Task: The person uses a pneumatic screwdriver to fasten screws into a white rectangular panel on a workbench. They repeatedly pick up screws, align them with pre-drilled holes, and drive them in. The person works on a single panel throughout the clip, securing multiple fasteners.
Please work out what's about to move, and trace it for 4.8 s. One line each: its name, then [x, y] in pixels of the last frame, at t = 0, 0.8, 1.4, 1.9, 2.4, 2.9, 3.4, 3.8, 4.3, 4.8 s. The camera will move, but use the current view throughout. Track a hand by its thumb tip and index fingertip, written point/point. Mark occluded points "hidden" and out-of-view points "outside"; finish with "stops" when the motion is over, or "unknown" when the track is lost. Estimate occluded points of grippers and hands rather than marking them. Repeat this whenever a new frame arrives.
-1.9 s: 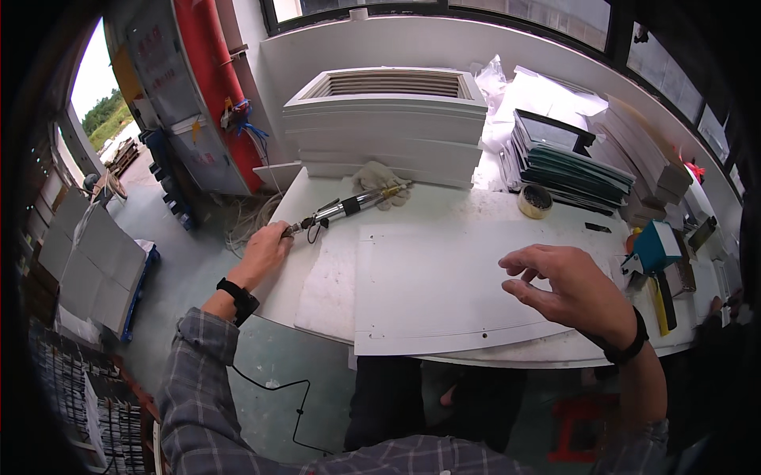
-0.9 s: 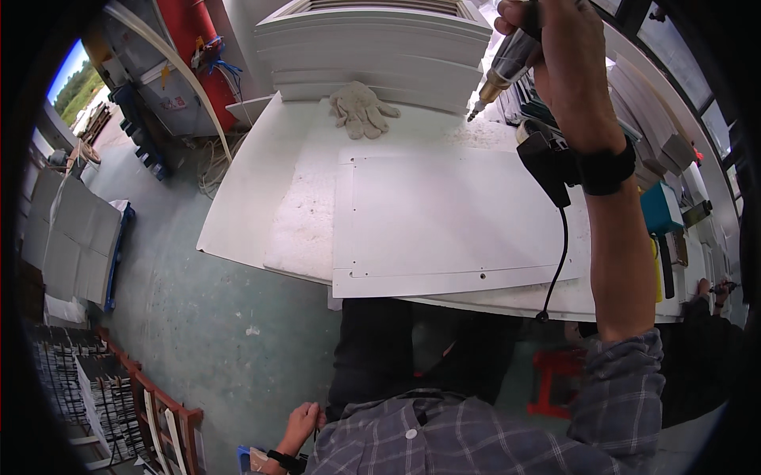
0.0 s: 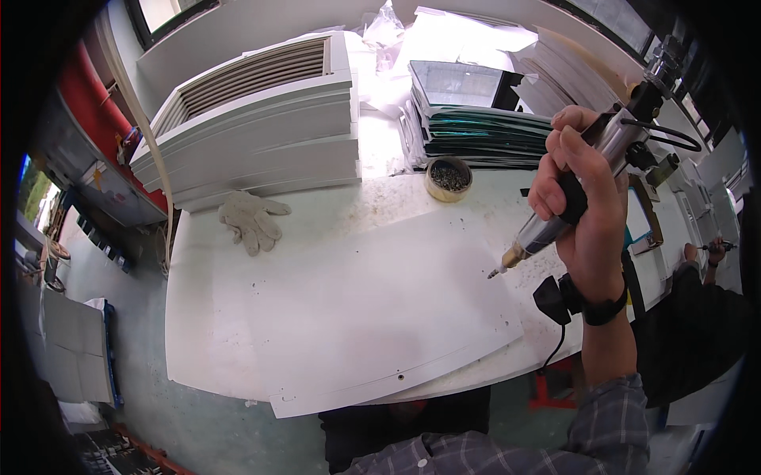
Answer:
silver pneumatic screwdriver: [589, 172] [649, 310] [610, 257] [576, 233] [577, 231] [572, 230] [592, 237] [595, 248] [627, 254] [402, 292]
white rectangular panel: [380, 309] [372, 283] [381, 272] stops
left hand: [330, 445]/[334, 444] [301, 400]/[302, 367] [425, 203]/[426, 196] [438, 179]/[446, 172] [445, 172]/[447, 171] [450, 179]/[454, 174] [451, 181]/[449, 176] [406, 246]/[407, 243] [376, 248]/[371, 244] [279, 356]/[280, 353]
right hand: [575, 132]/[553, 123] [646, 282]/[638, 251] [577, 240]/[575, 224] [549, 233]/[551, 211] [554, 231]/[557, 214] [543, 232]/[547, 212] [551, 232]/[554, 220] [572, 226]/[574, 214] [625, 223]/[614, 193] [417, 229]/[359, 175]

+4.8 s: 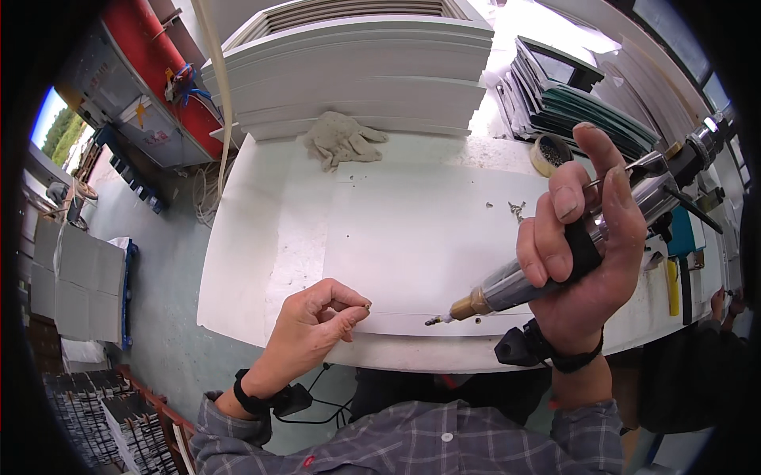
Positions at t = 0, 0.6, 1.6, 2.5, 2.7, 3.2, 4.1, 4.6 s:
silver pneumatic screwdriver: [589, 237] [504, 239] [492, 249] [482, 249] [474, 250] [428, 224] [341, 213] [345, 224]
left hand: [362, 312]/[362, 308] [359, 326]/[362, 322] [361, 324]/[364, 321] [361, 325]/[365, 320] [357, 325]/[361, 319] [351, 323]/[355, 312] [345, 316]/[350, 303] [345, 324]/[346, 304]
right hand: [625, 177]/[569, 114] [540, 161]/[466, 104] [524, 165]/[448, 109] [517, 168]/[435, 104] [511, 168]/[423, 101] [363, 163]/[346, 112] [262, 219]/[263, 191] [273, 252]/[295, 252]

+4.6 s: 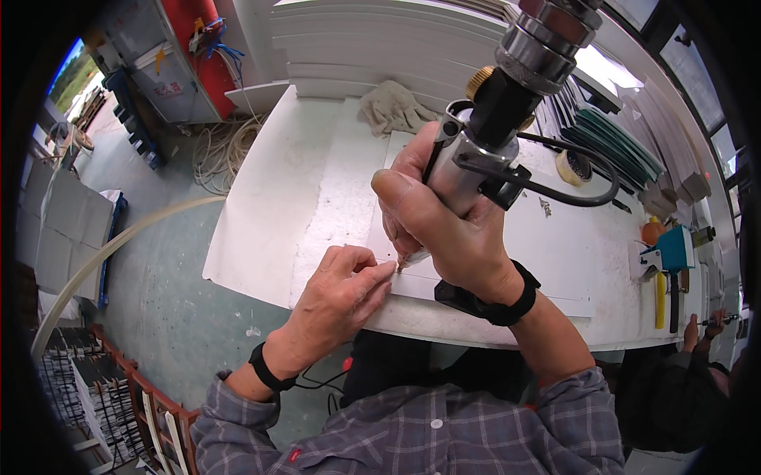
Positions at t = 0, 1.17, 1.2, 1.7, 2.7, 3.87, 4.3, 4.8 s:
silver pneumatic screwdriver: [470, 166] [678, 206] [677, 205] [670, 154] [528, 54] [479, 43] [473, 46] [454, 54]
left hand: [383, 287]/[391, 265] [510, 194]/[514, 190] [509, 194]/[513, 190] [474, 168]/[466, 171] [403, 154]/[403, 150] [405, 155]/[416, 140] [404, 157]/[415, 138] [400, 176]/[407, 148]
right hand: [382, 181]/[405, 185] [674, 175]/[656, 161] [674, 175]/[655, 161] [683, 116]/[649, 102] [518, 22]/[502, 33] [444, 25]/[437, 37] [439, 30]/[433, 43] [413, 50]/[420, 62]

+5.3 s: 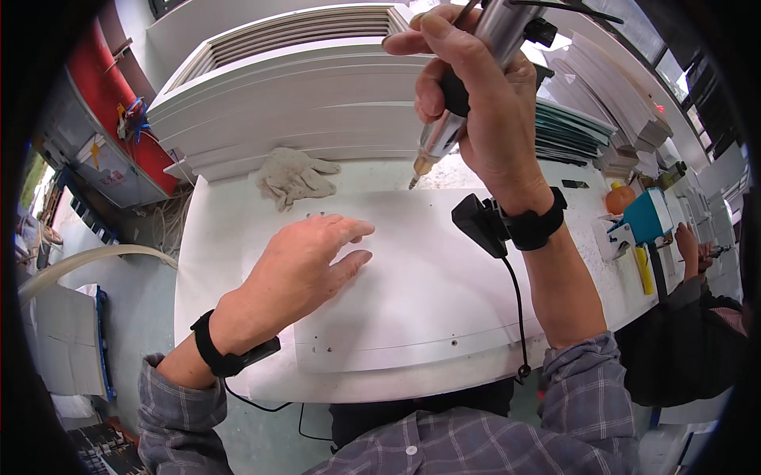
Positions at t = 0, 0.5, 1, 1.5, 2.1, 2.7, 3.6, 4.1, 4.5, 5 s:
silver pneumatic screwdriver: [478, 65] [623, 172] [649, 212] [665, 264] [662, 263] [661, 262] [653, 271] [633, 267] [662, 249] [651, 218]
small metal screw: hidden hidden hidden hidden [533, 303] [535, 301] [547, 310] stops
left hand: [360, 255]/[366, 234] [460, 224]/[462, 220] [460, 247]/[454, 240] [513, 303]/[509, 296] [527, 303]/[525, 292] [528, 303]/[527, 291] [530, 312]/[541, 304] [531, 310]/[541, 298] [468, 234]/[464, 221] [462, 225]/[456, 222]
right hand: [438, 26]/[419, 34] [612, 141]/[591, 138] [650, 179]/[632, 172] [672, 237]/[658, 231] [669, 238]/[655, 233] [670, 238]/[656, 232] [628, 258]/[624, 255] [605, 264]/[604, 266] [654, 227]/[639, 220] [646, 195]/[631, 198]

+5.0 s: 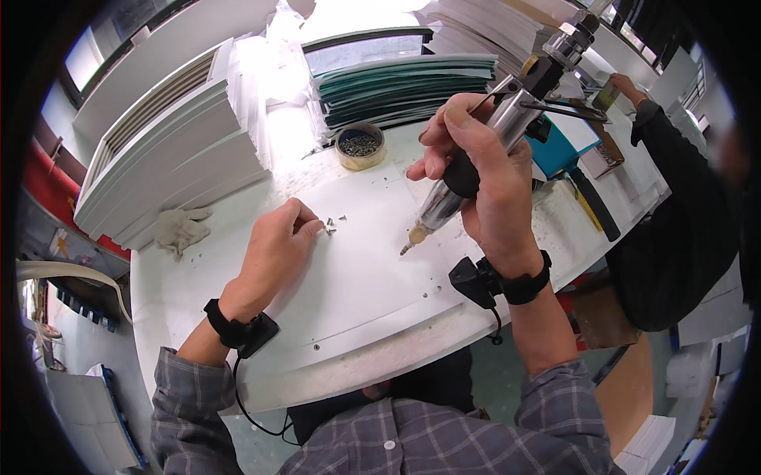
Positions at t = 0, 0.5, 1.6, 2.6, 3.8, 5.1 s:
silver pneumatic screwdriver: [493, 137] [470, 137] [445, 104] [387, 78] [500, 123] [557, 171]
small metal screw: hidden hidden [364, 226] [373, 177] stops
left hand: [315, 226]/[310, 225] [347, 238]/[346, 233] [359, 235]/[359, 222] [354, 189]/[367, 174] [338, 221]/[336, 217] [399, 260]/[398, 246]
right hand: [463, 108]/[446, 124] [454, 92]/[436, 117] [426, 57]/[409, 76] [349, 69]/[350, 84] [475, 88]/[459, 100] [555, 127]/[536, 137]

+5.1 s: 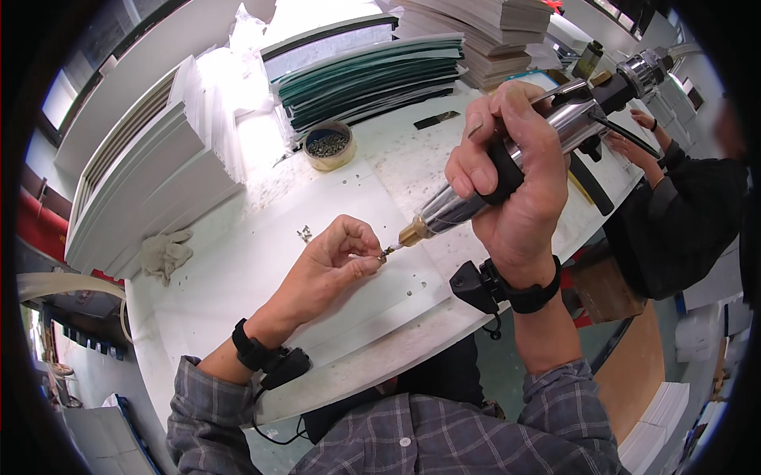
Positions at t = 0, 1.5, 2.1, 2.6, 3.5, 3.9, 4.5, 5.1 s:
silver pneumatic screwdriver: [529, 148] [465, 176] [472, 150] [488, 136] [459, 123] [457, 122] [415, 106] [396, 121]
small metal screw: [385, 253] [415, 269] [414, 276] stops
small metal screw: hidden hidden hidden hidden [355, 250] [357, 249] [385, 223] [384, 227]
left hand: [376, 261]/[374, 246] [395, 281]/[407, 266] [297, 242]/[293, 230] [323, 244]/[317, 241] [345, 255]/[345, 244] [351, 253]/[350, 239] [369, 241]/[378, 222] [353, 227]/[362, 214]
right hand: [520, 99]/[499, 112] [393, 187]/[409, 187] [405, 138]/[408, 149] [450, 98]/[436, 110] [447, 79]/[428, 99] [436, 78]/[420, 94] [357, 94]/[362, 109] [337, 124]/[359, 134]

